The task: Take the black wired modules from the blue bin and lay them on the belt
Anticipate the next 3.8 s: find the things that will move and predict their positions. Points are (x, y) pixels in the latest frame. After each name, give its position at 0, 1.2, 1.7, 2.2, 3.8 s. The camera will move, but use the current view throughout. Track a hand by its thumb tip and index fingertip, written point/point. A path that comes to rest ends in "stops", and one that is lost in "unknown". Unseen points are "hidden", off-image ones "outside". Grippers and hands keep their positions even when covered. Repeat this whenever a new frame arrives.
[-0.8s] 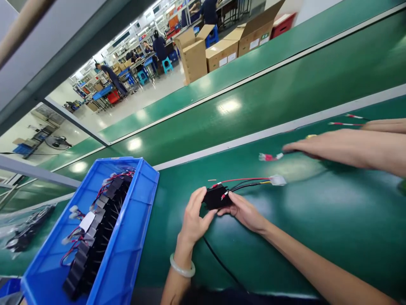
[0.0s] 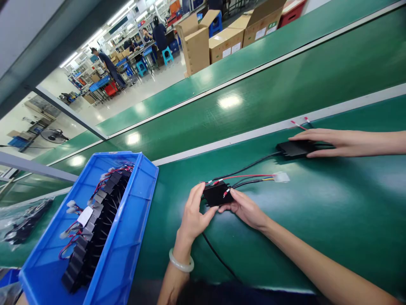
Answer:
black wired module: (218, 194) (216, 193) (216, 194) (215, 193) (291, 185)
left hand: (216, 205)/(205, 182) (216, 205)/(205, 184) (216, 206)/(205, 184) (216, 206)/(204, 184) (219, 183)/(220, 175)
right hand: (228, 188)/(215, 193) (227, 189)/(216, 195) (226, 188)/(215, 194) (225, 188)/(215, 194) (303, 185)/(300, 165)

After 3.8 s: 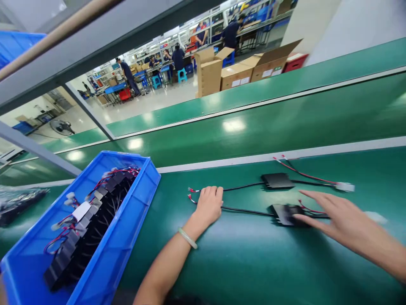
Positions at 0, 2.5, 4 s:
black wired module: hidden (109, 165) (178, 229)
left hand: (219, 200)/(221, 193) (170, 198)/(170, 193) (161, 244)/(161, 206)
right hand: (300, 216)/(298, 197) (105, 162)/(108, 169) (182, 227)/(180, 222)

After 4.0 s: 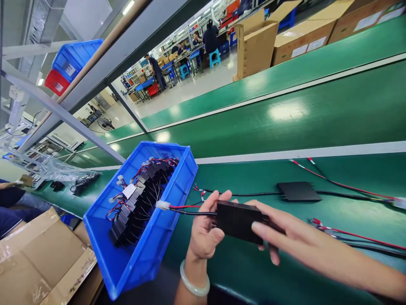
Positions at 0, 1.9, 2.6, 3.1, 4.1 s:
black wired module: hidden (325, 239) (325, 239) (325, 239) (312, 184)
black wired module: (239, 222) (279, 223) outside (303, 187) (311, 195)
left hand: (222, 234)/(216, 195) (292, 202)/(270, 181) (303, 181)/(287, 184) (243, 187)/(244, 189) (273, 185)/(268, 186)

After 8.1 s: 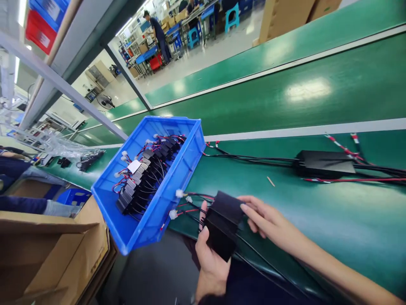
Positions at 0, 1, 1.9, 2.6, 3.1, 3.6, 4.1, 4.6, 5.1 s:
black wired module: (226, 210) (263, 203) (256, 207) (252, 209) (257, 220) (364, 173) (331, 193) (353, 201) (343, 204)
black wired module: (219, 238) hidden (235, 225) (235, 225) (235, 225) (235, 225) (235, 225) (235, 225) (215, 231)
left hand: (204, 224)/(208, 211) (242, 223)/(220, 194) (243, 209)/(232, 186) (242, 215)/(225, 185) (255, 197)/(249, 179) (254, 180)/(258, 188) (258, 173)/(256, 178) (263, 175)/(266, 173) (219, 246)/(208, 219)
right hand: (240, 203)/(236, 202) (288, 209)/(269, 193) (266, 192)/(259, 214) (271, 202)/(253, 187) (273, 197)/(249, 192) outside/(390, 136) outside unknown

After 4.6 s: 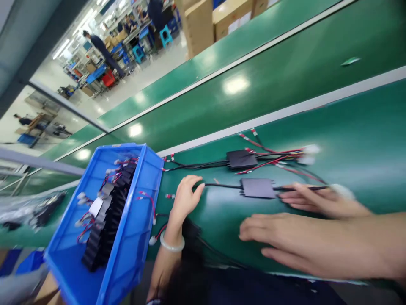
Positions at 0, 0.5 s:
black wired module: (192, 233) (182, 251)
left hand: (203, 184)/(206, 181) (189, 265)/(177, 239)

